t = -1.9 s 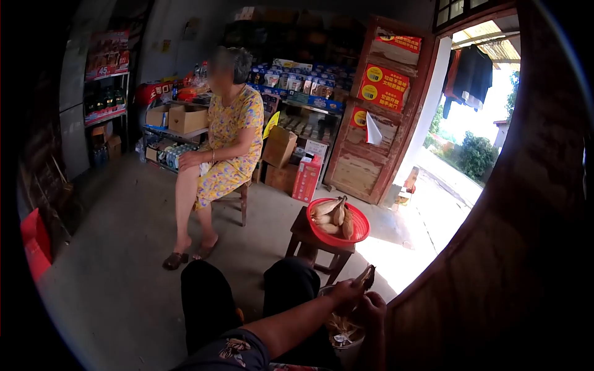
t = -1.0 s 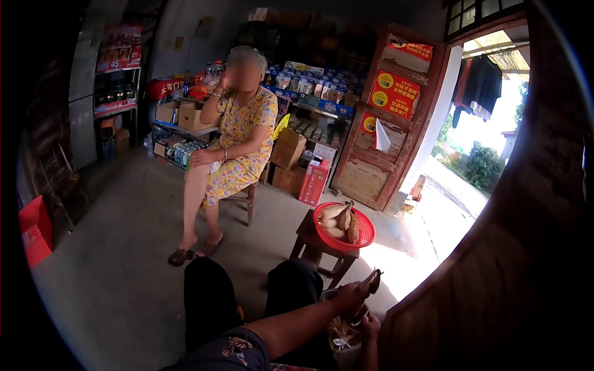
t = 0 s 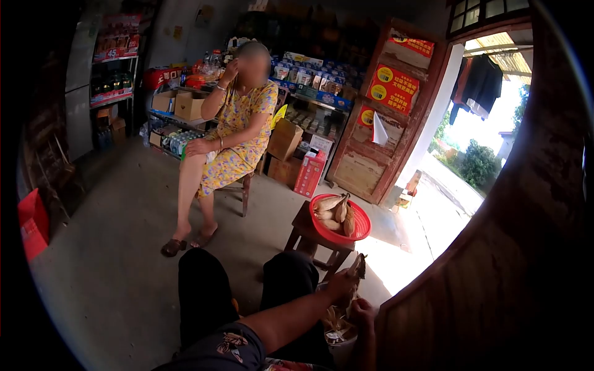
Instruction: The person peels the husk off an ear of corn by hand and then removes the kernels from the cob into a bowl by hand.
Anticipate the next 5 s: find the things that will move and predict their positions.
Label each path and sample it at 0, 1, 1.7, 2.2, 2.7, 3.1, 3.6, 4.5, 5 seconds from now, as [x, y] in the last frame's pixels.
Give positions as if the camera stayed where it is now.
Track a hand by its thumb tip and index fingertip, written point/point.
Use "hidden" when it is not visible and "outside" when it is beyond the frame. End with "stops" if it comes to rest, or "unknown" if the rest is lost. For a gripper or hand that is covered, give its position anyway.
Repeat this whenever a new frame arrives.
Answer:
ear of corn: [354, 280] [347, 285] [359, 286] [364, 286] [374, 289] [362, 286] [361, 294] [360, 287] [363, 292]
left hand: [359, 278]/[358, 277] [351, 264]/[357, 272] [358, 283]/[364, 279] [366, 285]/[369, 282] [363, 293]/[359, 280] [363, 294]/[364, 286] [364, 302]/[367, 293] [367, 290]/[364, 283] [369, 298]/[370, 289]
right hand: [353, 301]/[350, 303] [349, 299]/[345, 292] [373, 291]/[369, 291] [362, 296]/[360, 291] [377, 295]/[378, 289] [372, 295]/[371, 289] [367, 296]/[366, 295] [348, 321]/[348, 322] [372, 295]/[369, 295]

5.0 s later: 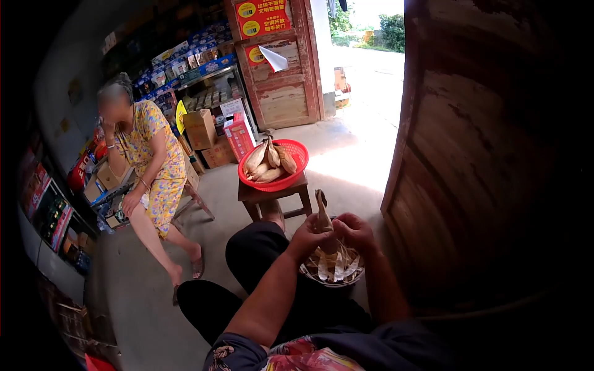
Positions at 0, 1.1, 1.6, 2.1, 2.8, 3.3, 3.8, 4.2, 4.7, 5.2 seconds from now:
ear of corn: [325, 227] [316, 222] [322, 233] [327, 230] [338, 233] [315, 224] [322, 231] [322, 231] [322, 234] [322, 237]
left hand: [333, 231]/[330, 219] [321, 221]/[313, 209] [328, 236]/[326, 215] [335, 236]/[332, 221] [340, 243]/[339, 228] [322, 222]/[315, 211] [330, 237]/[329, 223] stops
right hand: [336, 224]/[335, 224] [349, 257]/[350, 258] [331, 229]/[331, 228] [335, 224]/[339, 225] [343, 228]/[341, 229] [351, 251]/[355, 250] [328, 229]/[325, 231] [327, 229]/[325, 230] [335, 227]/[334, 229] [331, 234]/[333, 234]

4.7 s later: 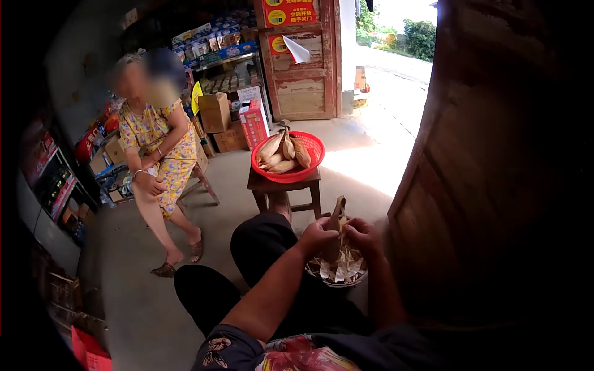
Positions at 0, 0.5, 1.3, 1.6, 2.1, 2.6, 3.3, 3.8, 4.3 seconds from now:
left hand: [338, 234]/[342, 223] [338, 238]/[340, 225] [340, 235]/[338, 220] [327, 220]/[326, 214] [337, 232]/[338, 221] [340, 240]/[347, 228] [341, 237]/[339, 227] [339, 230]/[335, 225] [325, 214]/[325, 213]
right hand: [346, 226]/[345, 228] [341, 233]/[343, 233] [354, 234]/[354, 237] [354, 256]/[356, 256] [340, 231]/[335, 227] [343, 232]/[341, 231] [343, 231]/[343, 232] [341, 231]/[342, 233] [360, 251]/[362, 251]

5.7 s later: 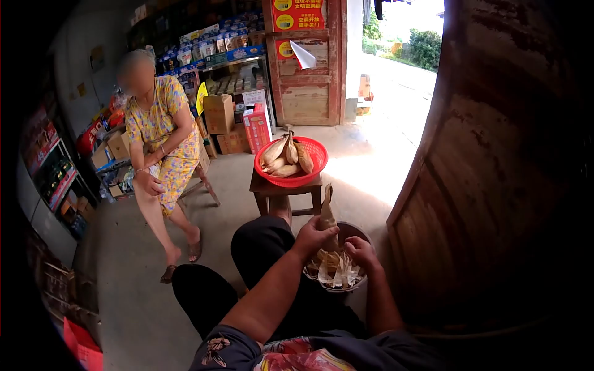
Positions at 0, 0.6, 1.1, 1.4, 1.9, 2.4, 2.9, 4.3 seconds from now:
ear of corn: [329, 223] [344, 227] stops
left hand: [336, 228]/[331, 220] [346, 236]/[348, 222] [346, 242]/[343, 223] [347, 245]/[343, 226] [347, 243]/[343, 225] [347, 245]/[343, 226] [348, 247]/[344, 228] [343, 244]/[343, 225]
right hand: [345, 244]/[346, 243] [349, 230]/[343, 223] [355, 226]/[352, 227] [351, 231]/[349, 230] [346, 234]/[345, 233] [351, 226]/[348, 227] [353, 226]/[350, 226] [343, 235]/[342, 235]

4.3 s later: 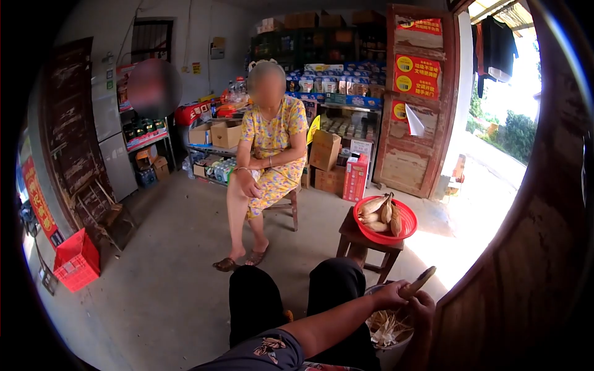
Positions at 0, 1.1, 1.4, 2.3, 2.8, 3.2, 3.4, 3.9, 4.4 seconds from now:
ear of corn: [412, 288] [405, 282] [403, 289] [399, 298] [397, 289] [398, 296] [398, 297] [399, 297] [397, 291]
left hand: [408, 303]/[413, 288] [404, 283]/[408, 281] [401, 289]/[406, 284] [409, 294]/[411, 289] [401, 284]/[403, 277] [405, 295]/[410, 287] [405, 296]/[409, 288] [407, 298]/[413, 289] [396, 287]/[403, 274]
right hand: [410, 296]/[408, 296] [403, 318]/[404, 317] [414, 292]/[410, 293] [407, 302]/[410, 303] [409, 306]/[410, 305] [407, 296]/[407, 297] [406, 297]/[407, 298] [405, 299]/[405, 302] [404, 311]/[405, 310]

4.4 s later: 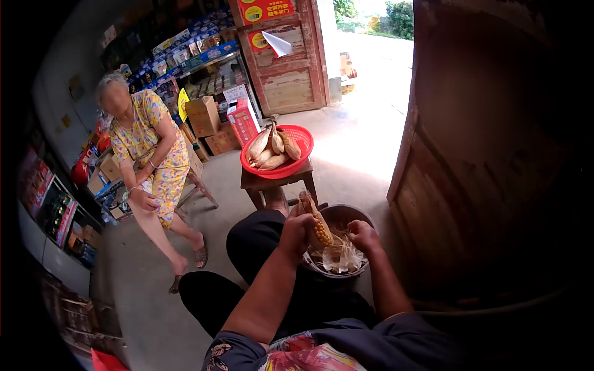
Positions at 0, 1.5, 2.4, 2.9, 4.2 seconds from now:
ear of corn: [316, 224] [314, 224] [310, 226] [306, 225] [337, 205]
left hand: [312, 220]/[313, 203] [322, 217]/[317, 208] [313, 215]/[309, 208] [303, 210]/[299, 204] [330, 208]/[331, 208]
right hand: [349, 231]/[349, 228] [333, 220]/[331, 222] [355, 242]/[356, 239] [336, 219]/[334, 222] [345, 217]/[345, 215]

